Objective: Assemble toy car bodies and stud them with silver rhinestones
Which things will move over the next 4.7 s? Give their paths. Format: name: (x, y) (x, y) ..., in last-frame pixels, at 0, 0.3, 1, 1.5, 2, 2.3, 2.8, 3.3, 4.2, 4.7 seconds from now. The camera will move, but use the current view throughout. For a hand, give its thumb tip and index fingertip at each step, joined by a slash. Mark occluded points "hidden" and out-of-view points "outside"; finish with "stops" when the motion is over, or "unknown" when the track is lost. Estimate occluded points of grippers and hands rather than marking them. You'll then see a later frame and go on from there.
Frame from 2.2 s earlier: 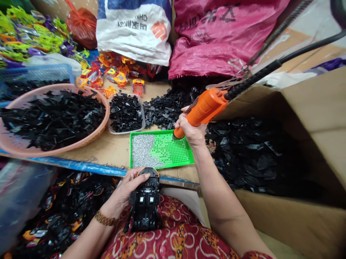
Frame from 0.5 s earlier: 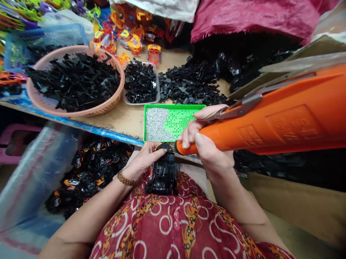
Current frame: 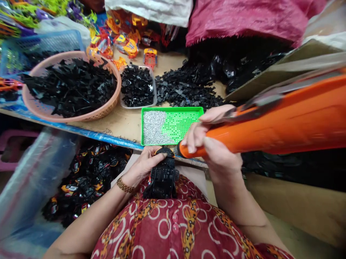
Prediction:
orange electric screwdriver: (275, 96) (285, 83) (240, 82) (237, 81) (236, 85) (234, 88) (253, 79) (247, 116) (237, 117) (228, 133)

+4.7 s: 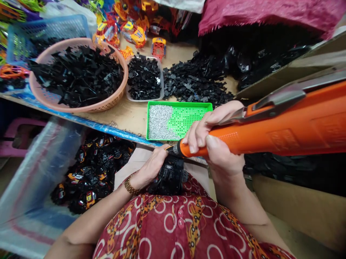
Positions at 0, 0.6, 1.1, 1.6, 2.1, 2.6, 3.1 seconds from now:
orange electric screwdriver: hidden (299, 118) (287, 87) outside outside stops
black toy car body: (170, 173) (169, 167) (168, 166) (166, 164) (168, 165) (169, 166) hidden
small black plastic piece: hidden hidden hidden hidden (220, 121) (230, 121) (217, 135)
left hand: (168, 154)/(173, 160) (167, 146)/(173, 151) (167, 146)/(179, 152) (167, 144)/(176, 145) (168, 145)/(177, 146) (169, 146)/(176, 148) unknown
right hand: (201, 137)/(201, 149) (253, 118)/(263, 105) (225, 99)/(239, 82) (269, 89)/(267, 79) (218, 122)/(216, 121) (230, 121)/(225, 120) (223, 134)/(216, 133)

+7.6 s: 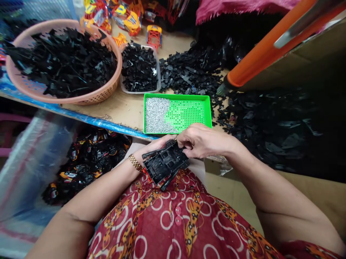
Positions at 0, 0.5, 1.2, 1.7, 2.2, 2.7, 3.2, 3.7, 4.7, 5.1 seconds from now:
orange electric screwdriver: (273, 42) (273, 42) (273, 42) (273, 42) (273, 42) outside hidden (295, 47) (270, 58) (327, 37)
black toy car body: (165, 163) (167, 164) (173, 168) (170, 166) (168, 166) (168, 167) (165, 165) (164, 160) stops
right hand: (187, 150)/(190, 150) (186, 149)/(185, 151) (185, 154)/(191, 146) (191, 144)/(190, 138) (226, 106)/(228, 104) outside (343, 17)/outside (241, 57)/(245, 57) (226, 62)/(230, 65) (257, 50)/(261, 49)

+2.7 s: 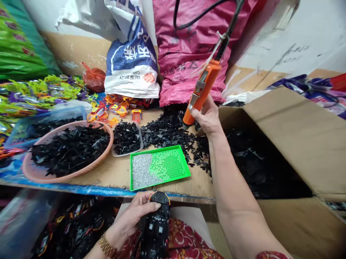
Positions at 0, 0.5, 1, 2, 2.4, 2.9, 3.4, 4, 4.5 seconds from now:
orange electric screwdriver: (202, 92) (201, 119) (196, 129) (192, 131) (200, 129) (160, 179) (174, 178) (181, 176) hidden
black toy car body: (155, 226) (152, 225) (151, 218) (153, 215) (154, 218) (155, 221) stops
left hand: (162, 206)/(165, 205) (159, 205)/(163, 204) (157, 200)/(161, 201) (160, 198)/(164, 200) (159, 198)/(161, 202) (160, 200)/(159, 203) (161, 203)/(155, 205) (161, 201)/(155, 206) (161, 201)/(159, 205)
right hand: (187, 111)/(194, 97) (192, 133)/(185, 115) (180, 133)/(185, 129) (176, 133)/(181, 131) (184, 131)/(189, 127) (168, 172)/(172, 163) (164, 185)/(166, 175) (162, 191)/(165, 175) unknown

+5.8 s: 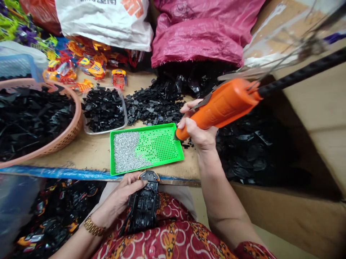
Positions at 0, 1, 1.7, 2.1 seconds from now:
orange electric screwdriver: (219, 109) (212, 110) (208, 110) (209, 110)

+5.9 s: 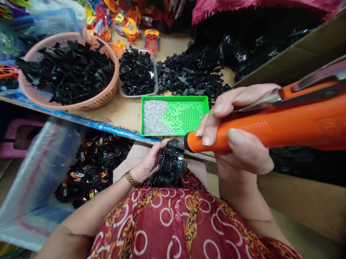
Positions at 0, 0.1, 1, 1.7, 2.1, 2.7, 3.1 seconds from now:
orange electric screwdriver: (276, 122) (286, 120) (307, 114) (309, 119) (305, 120) (304, 122) (303, 125)
left hand: (170, 142)/(175, 148) (171, 142)/(180, 141) (180, 148)/(180, 152) (180, 152)/(176, 152) (181, 153)/(176, 152) (182, 153)/(179, 152) (179, 149)/(178, 143)
right hand: (224, 128)/(228, 119) (233, 128)/(257, 104) (252, 123)/(288, 85) (265, 128)/(292, 85) (254, 130)/(272, 90) (249, 142)/(266, 98) (252, 140)/(266, 98)

